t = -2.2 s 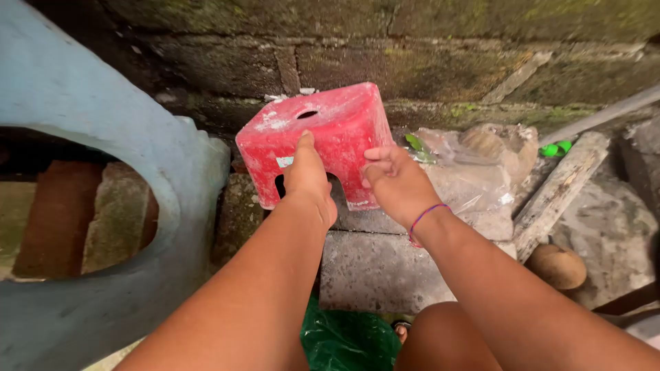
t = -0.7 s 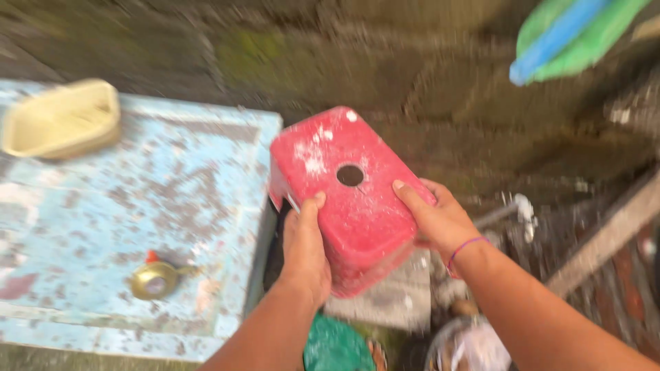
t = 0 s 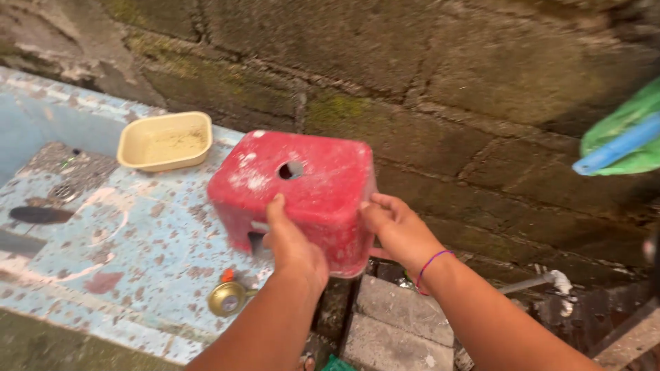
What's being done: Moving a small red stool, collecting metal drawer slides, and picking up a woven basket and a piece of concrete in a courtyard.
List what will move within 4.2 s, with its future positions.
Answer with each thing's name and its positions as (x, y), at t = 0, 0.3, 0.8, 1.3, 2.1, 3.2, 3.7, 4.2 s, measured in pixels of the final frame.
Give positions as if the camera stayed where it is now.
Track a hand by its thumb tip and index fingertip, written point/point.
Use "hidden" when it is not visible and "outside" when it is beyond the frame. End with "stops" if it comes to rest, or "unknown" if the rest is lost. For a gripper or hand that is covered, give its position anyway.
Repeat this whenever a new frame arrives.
small red plastic stool: (294, 196) (290, 185) (271, 165) (254, 157) (262, 160) stops
pale yellow plastic tub: (165, 142) (165, 142) (165, 142) (165, 142) (165, 142) (165, 142) (172, 136) (121, 112)
left hand: (276, 193)/(283, 211) (281, 181)/(271, 209) (263, 165)/(268, 185) (257, 167)/(262, 178) (155, 186)/(178, 196) (71, 171)/(101, 182) (97, 173)/(115, 181) (77, 174)/(94, 183)
right hand: (364, 204)/(370, 198) (357, 180)/(358, 185) (308, 171)/(327, 151) (300, 189)/(318, 157) (218, 207)/(220, 203) (151, 170)/(157, 176) (183, 162)/(187, 165) (138, 133)/(145, 131)

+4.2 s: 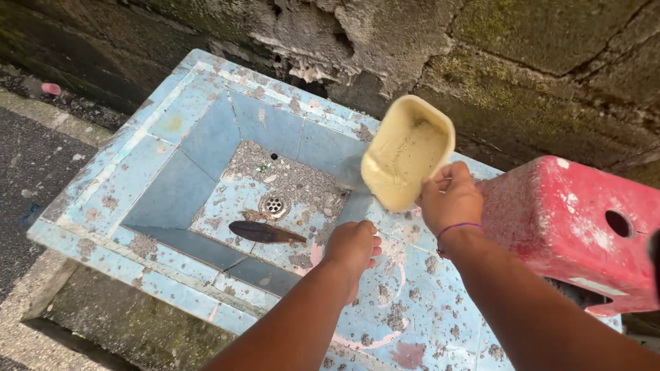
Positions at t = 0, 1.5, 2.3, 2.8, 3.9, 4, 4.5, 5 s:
pale yellow plastic tub: (408, 153) (429, 200) (429, 200) (429, 200) (429, 200) (429, 200) hidden hidden
brass gas regulator with orange knob: outside outside (507, 325) (476, 201) (477, 193) (477, 193) hidden hidden
left hand: (370, 228)/(377, 235) (454, 253)/(452, 264) (473, 301)/(466, 305) (423, 223)/(424, 232) (579, 356)/(555, 352) outside outside unknown
right hand: (426, 180)/(436, 178) (478, 255)/(488, 266) (486, 333)/(513, 311) (481, 184)/(472, 210) outside/(581, 358) outside outside unknown

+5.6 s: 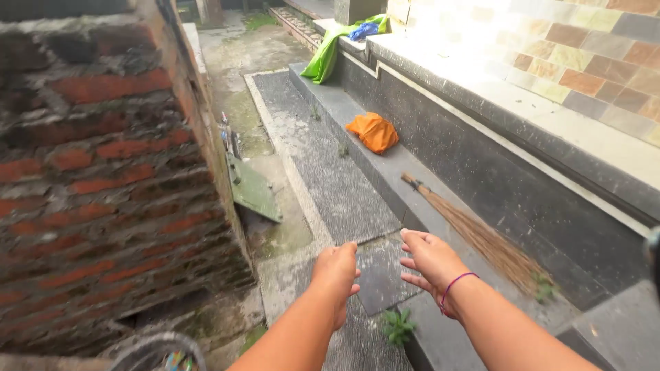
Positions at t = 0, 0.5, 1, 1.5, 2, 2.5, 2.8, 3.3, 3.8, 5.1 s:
bunch of black metal drawer slides: hidden hidden hidden (372, 38) (372, 38) (372, 38) (372, 38) (376, 56) (362, 27) (364, 27)
left hand: (352, 243)/(352, 253) (351, 137)/(353, 149) (335, 85)/(336, 94) (327, 51)/(330, 59) (325, 33)/(327, 41) (327, 30)/(328, 37) (337, 29)/(338, 35) (352, 32)/(352, 38) (357, 30)/(358, 36) (362, 30)/(364, 34)
right hand: (405, 233)/(405, 236) (384, 127)/(385, 136) (360, 78)/(361, 88) (346, 48)/(347, 56) (341, 35)/(342, 43) (341, 34)/(342, 41) (352, 41)/(354, 47) (362, 65)/(369, 72) (358, 27)/(355, 33) (369, 42)/(374, 49)

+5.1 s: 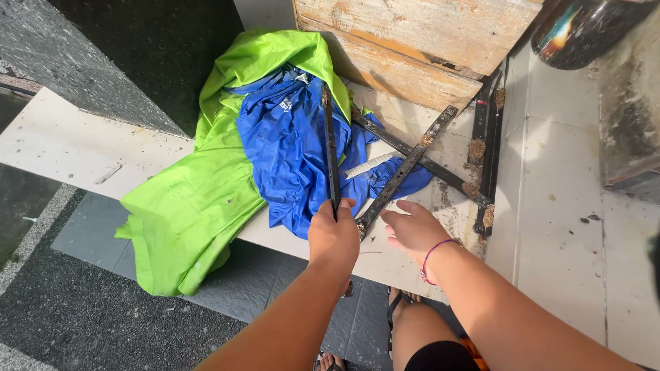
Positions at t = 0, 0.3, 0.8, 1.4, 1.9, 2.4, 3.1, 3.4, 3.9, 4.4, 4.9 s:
bunch of black metal drawer slides: (333, 180) (342, 170) (360, 179) (382, 191) (390, 196) (389, 193) (405, 194) (396, 197) (388, 164) (389, 163) (395, 191)
left hand: (343, 204)/(351, 206) (348, 191)/(352, 188) (364, 196)/(369, 197) (398, 204)/(392, 211) (405, 203)/(402, 204) (405, 210)/(396, 209) (420, 202)/(416, 201) (410, 217)/(393, 195) (415, 164)/(389, 169) (406, 175)/(392, 174) (418, 195)/(404, 193)
right hand: (383, 212)/(396, 205) (383, 187)/(381, 189) (387, 192)/(375, 190) (453, 218)/(461, 199) (424, 211)/(417, 215) (442, 221)/(481, 205) (406, 232)/(405, 222) (403, 279)/(393, 264) (440, 175)/(447, 155) (446, 155)/(472, 143) (467, 162)/(475, 173)

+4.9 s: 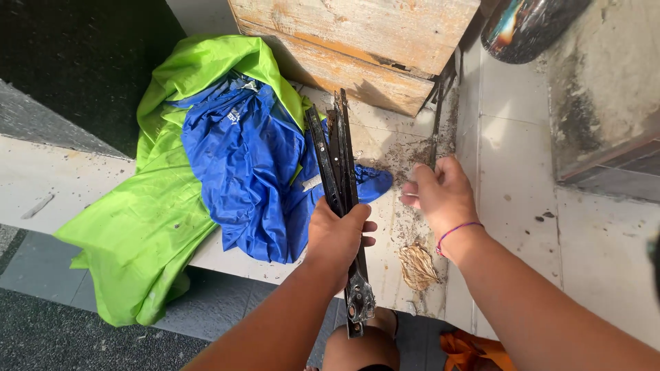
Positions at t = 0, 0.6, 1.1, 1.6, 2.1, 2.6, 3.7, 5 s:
bunch of black metal drawer slides: (342, 204) (293, 298) outside outside outside outside outside outside
left hand: (367, 206)/(355, 204) (321, 295)/(303, 292) outside/(158, 369) outside outside outside outside outside
right hand: (419, 166)/(427, 176) (336, 333)/(355, 360) outside outside outside outside outside outside

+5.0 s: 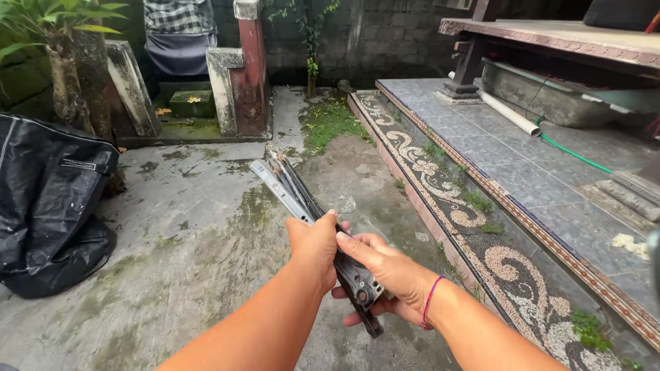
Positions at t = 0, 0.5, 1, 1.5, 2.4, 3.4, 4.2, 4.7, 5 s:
bunch of black metal drawer slides: (320, 229) (334, 154) (362, 106) (369, 77) (361, 51) (372, 39) (380, 33) (391, 28) (399, 24)
left hand: (333, 212)/(316, 218) (336, 146)/(332, 154) (365, 112)/(368, 119) (372, 79)/(374, 86) (365, 54)/(367, 58) (374, 40)/(375, 45) (381, 33)/(381, 37) (391, 29)/(392, 31) (399, 24)/(400, 26)
right hand: (342, 229)/(338, 249) (341, 163)/(341, 166) (360, 111)/(360, 115) (367, 80)/(367, 83) (360, 54)/(360, 56) (370, 40)/(370, 43) (378, 34)/(377, 36) (389, 29)/(388, 31) (397, 25)/(396, 26)

